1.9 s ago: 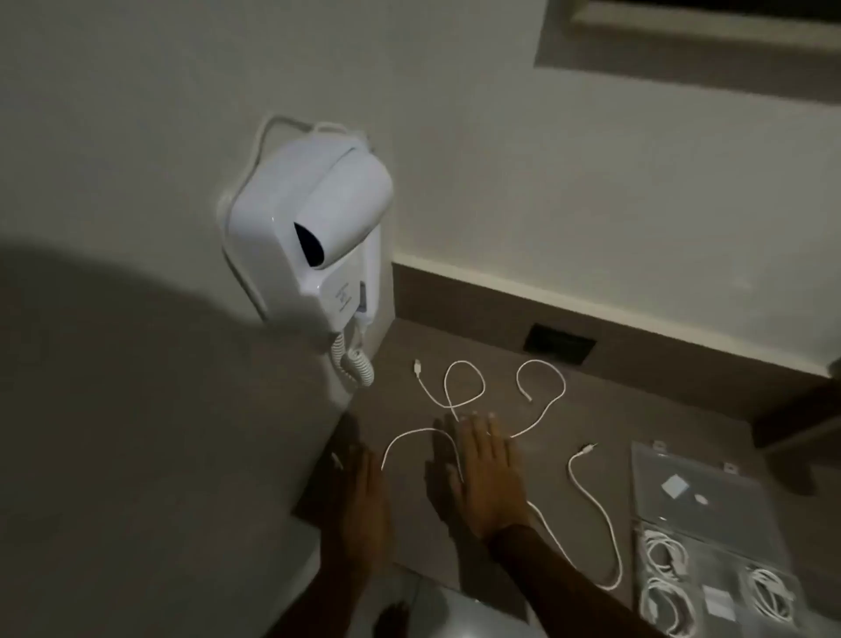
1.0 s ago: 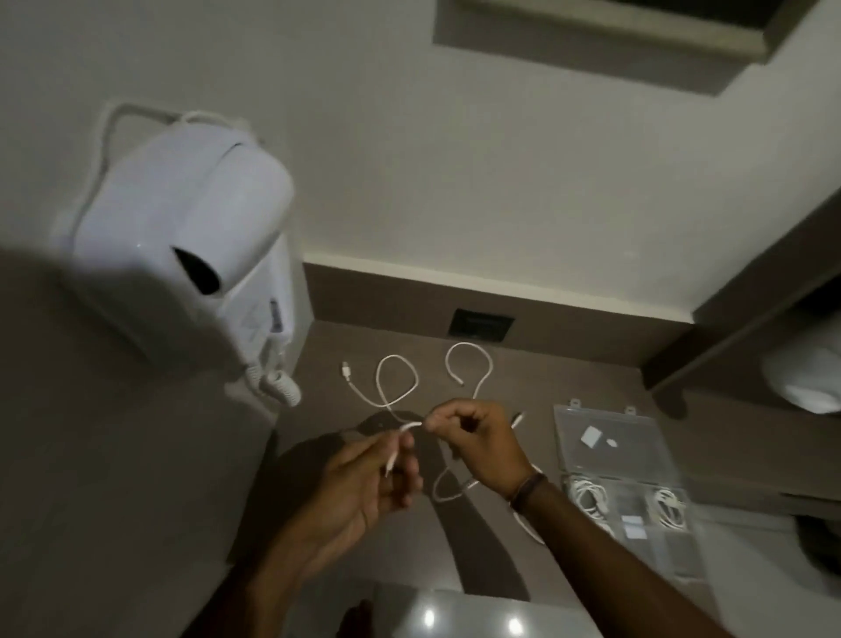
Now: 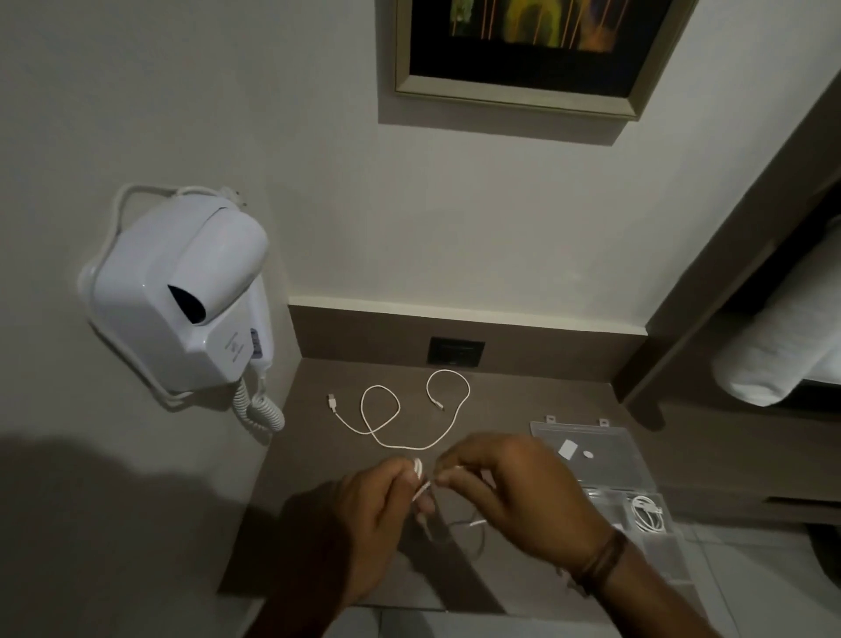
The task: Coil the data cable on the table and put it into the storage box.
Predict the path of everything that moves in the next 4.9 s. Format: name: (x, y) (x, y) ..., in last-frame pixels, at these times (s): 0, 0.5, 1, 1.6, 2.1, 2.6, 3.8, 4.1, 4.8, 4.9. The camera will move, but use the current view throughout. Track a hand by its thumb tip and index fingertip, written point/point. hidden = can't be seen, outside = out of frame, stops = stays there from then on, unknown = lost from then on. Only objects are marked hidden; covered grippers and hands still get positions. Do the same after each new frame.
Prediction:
white data cable: (420, 481) (405, 446) (394, 427) (411, 452) (434, 486) (397, 456) (431, 485) (446, 490) (458, 504) (457, 507)
left hand: (418, 475)/(419, 492) (399, 444)/(410, 465) (381, 408)/(409, 425) (384, 432)/(406, 427) (427, 474)/(422, 510) (384, 441)/(389, 450) (406, 461)/(426, 481) (423, 460)/(443, 489) (444, 520)/(448, 495) (450, 529)/(444, 505)
right hand: (434, 470)/(430, 478) (432, 487)/(435, 508) (427, 495)/(411, 510) (432, 460)/(411, 480) (449, 442)/(444, 447) (418, 474)/(405, 463) (441, 473)/(419, 497) (449, 479)/(437, 485) (462, 490)/(458, 498) (459, 491)/(455, 499)

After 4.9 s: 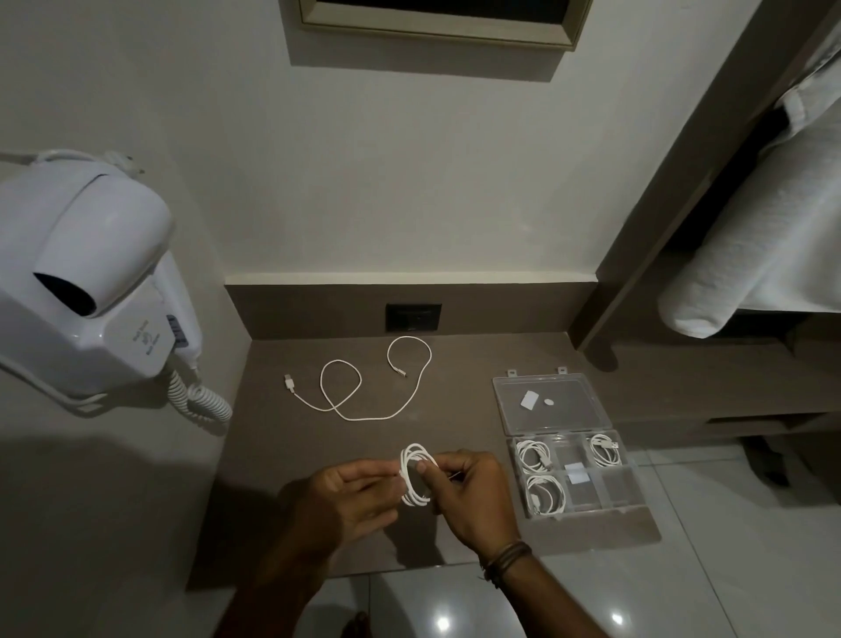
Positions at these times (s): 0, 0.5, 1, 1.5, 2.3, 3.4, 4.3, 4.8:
white data cable: (417, 474) (411, 479) (411, 480) (420, 481) (416, 478) (436, 489) (570, 493) (566, 491)
left hand: (407, 498)/(401, 474) (412, 488)/(394, 477) (396, 487)/(389, 475) (406, 481)/(411, 449) (401, 476)/(403, 441) (416, 483)/(433, 464) (589, 479)/(588, 468) (588, 465)/(583, 456)
right hand: (416, 458)/(413, 466) (415, 467)/(417, 489) (426, 479)/(417, 473) (420, 460)/(415, 451) (410, 455)/(404, 456) (445, 489)/(424, 474) (612, 494)/(607, 494) (600, 484)/(599, 484)

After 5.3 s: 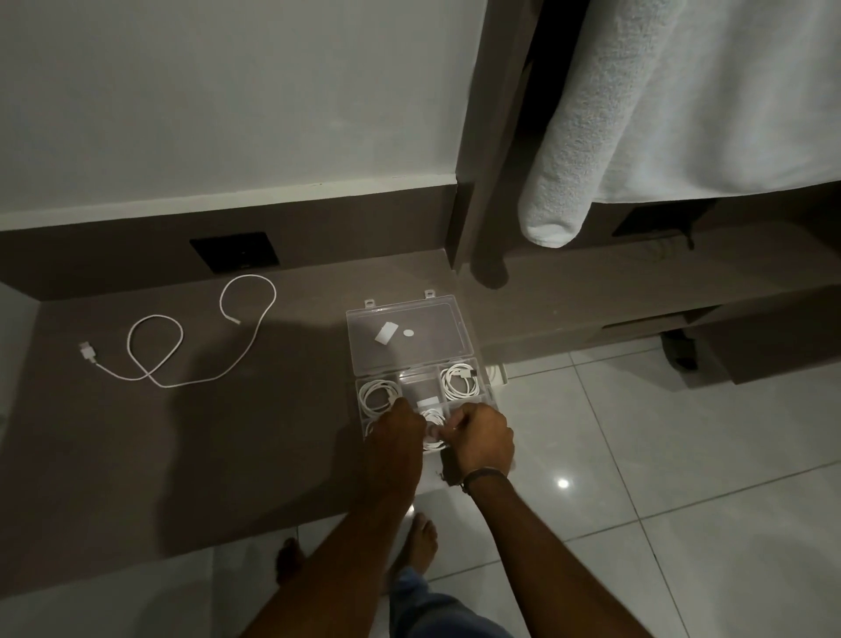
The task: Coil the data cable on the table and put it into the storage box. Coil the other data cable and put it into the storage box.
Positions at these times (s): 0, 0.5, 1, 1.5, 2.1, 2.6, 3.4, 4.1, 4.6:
white data cable: (181, 362) (181, 362) (181, 362) (181, 362) (181, 362) (181, 362) (197, 339) (29, 419) outside
left hand: (414, 425)/(419, 429) (436, 438)/(422, 414) (437, 440)/(427, 423) (425, 436)/(423, 422) (402, 433)/(411, 422) (213, 429)/(216, 427) (103, 391)/(107, 385) outside outside
right hand: (436, 429)/(445, 435) (450, 436)/(444, 428) (445, 439)/(461, 420) (442, 441)/(465, 419) (432, 442)/(455, 441) (359, 366)/(358, 395) (104, 387)/(116, 374) outside outside

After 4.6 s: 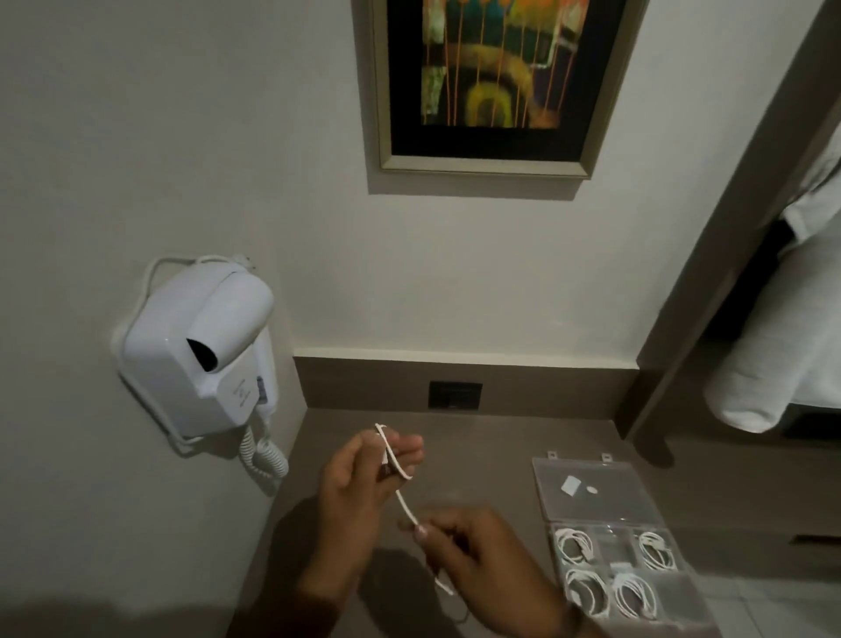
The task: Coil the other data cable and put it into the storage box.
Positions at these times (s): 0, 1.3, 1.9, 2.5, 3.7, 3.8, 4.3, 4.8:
white data cable: (398, 474) (414, 513) (423, 538) (418, 530) (466, 509) (475, 506) (529, 552) (670, 602)
left hand: (374, 436)/(401, 439) (403, 496)/(409, 536) (411, 520)/(416, 556) (401, 504)/(427, 545) (493, 498)/(516, 529) (460, 466)/(481, 521) (512, 497)/(521, 524) (682, 580)/(662, 595)
right hand: (413, 522)/(413, 536) (444, 499)/(438, 515) (451, 492)/(437, 495) (451, 523)/(418, 518) (459, 522)/(451, 511) (475, 512)/(469, 497) (551, 521)/(524, 517) (705, 594)/(687, 589)

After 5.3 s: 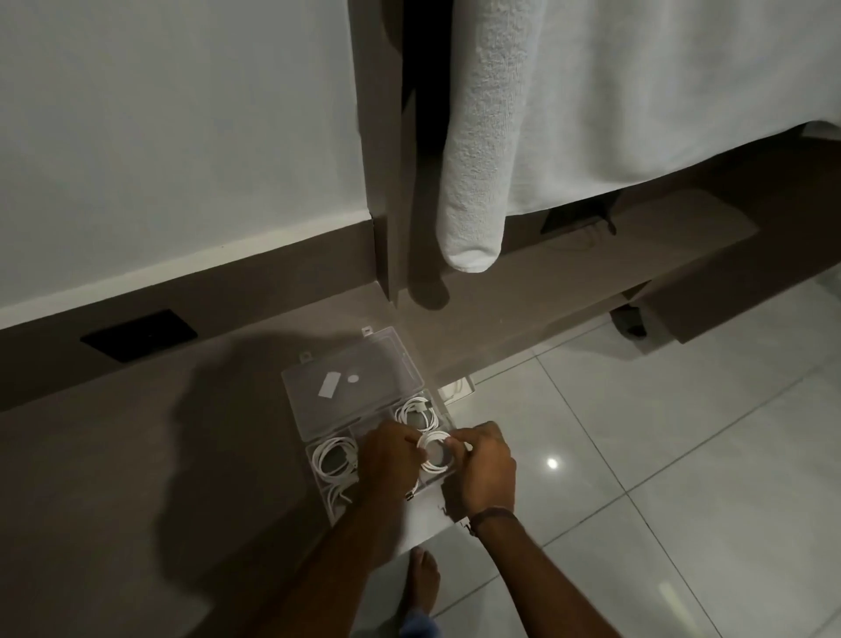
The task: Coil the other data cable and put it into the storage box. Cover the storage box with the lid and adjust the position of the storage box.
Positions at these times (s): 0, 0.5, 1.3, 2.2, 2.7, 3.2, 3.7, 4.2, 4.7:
clear plastic storage box with hinged lid: (372, 428) (372, 428) (372, 428) (370, 413) (381, 452) (388, 462) (386, 466) (389, 464) (369, 417)
left hand: (426, 452)/(422, 440) (418, 443)/(414, 449) (405, 424)/(407, 436) (228, 363)/(271, 367) (372, 516)/(369, 508) (368, 556)/(367, 534) (366, 575)/(371, 551) (364, 568)/(370, 543) (340, 486)/(346, 469)
right hand: (451, 435)/(444, 437) (450, 430)/(448, 435) (439, 417)/(443, 425) (421, 305)/(407, 330) (427, 470)/(417, 449) (438, 498)/(423, 462) (440, 500)/(424, 470) (448, 506)/(429, 467) (413, 444)/(402, 417)

